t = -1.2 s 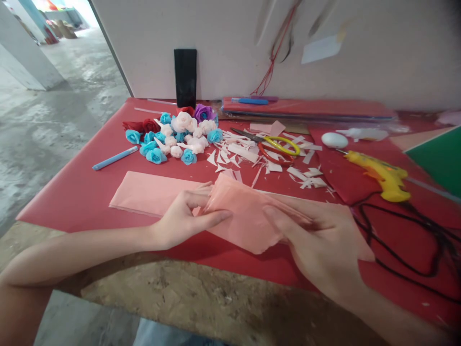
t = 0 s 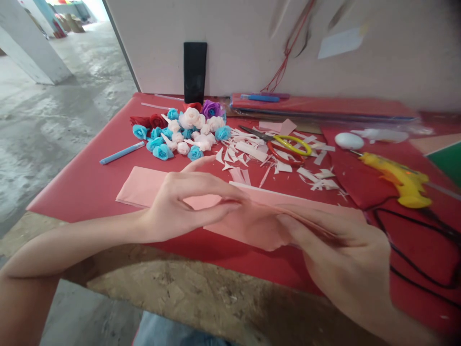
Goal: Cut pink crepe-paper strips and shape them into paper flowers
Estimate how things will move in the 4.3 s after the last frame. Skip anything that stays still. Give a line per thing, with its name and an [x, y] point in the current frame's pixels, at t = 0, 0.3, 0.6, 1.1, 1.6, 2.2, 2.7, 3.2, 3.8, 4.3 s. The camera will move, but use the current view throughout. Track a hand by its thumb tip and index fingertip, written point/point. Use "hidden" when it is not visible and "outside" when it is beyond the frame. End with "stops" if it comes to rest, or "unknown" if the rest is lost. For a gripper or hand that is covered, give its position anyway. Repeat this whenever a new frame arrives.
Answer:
folded stack of pink crepe paper: [261, 221] [261, 224] [262, 224] [264, 225] [263, 225] [274, 225] [267, 227] stops
left hand: [236, 204]/[243, 204] [235, 205]/[239, 208] [235, 203]/[239, 209] [231, 200]/[237, 207] [242, 208]/[243, 207] [229, 197]/[236, 198] [218, 203]/[235, 216] [240, 222]/[237, 217] [243, 209]/[235, 212] [244, 211]/[231, 213]
right hand: [277, 214]/[271, 210] [275, 216]/[272, 209] [275, 215]/[269, 212] [274, 212]/[269, 212] [278, 214]/[271, 211] [290, 218]/[281, 213] [287, 218]/[278, 215] [287, 214]/[277, 211] [287, 215]/[284, 210] [286, 216]/[290, 209]

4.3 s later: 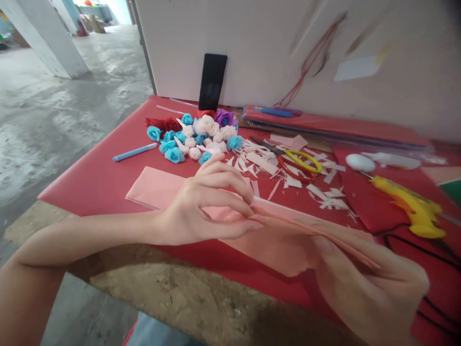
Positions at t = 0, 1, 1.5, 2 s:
folded stack of pink crepe paper: [287, 243] [285, 245] [284, 243] [267, 259]
left hand: [265, 224]/[251, 225] [254, 225]/[271, 225] [251, 218]/[260, 223] [260, 247]/[240, 247]
right hand: [301, 233]/[312, 227] [300, 235]/[301, 228] [297, 232]/[293, 229] [272, 246]/[268, 249]

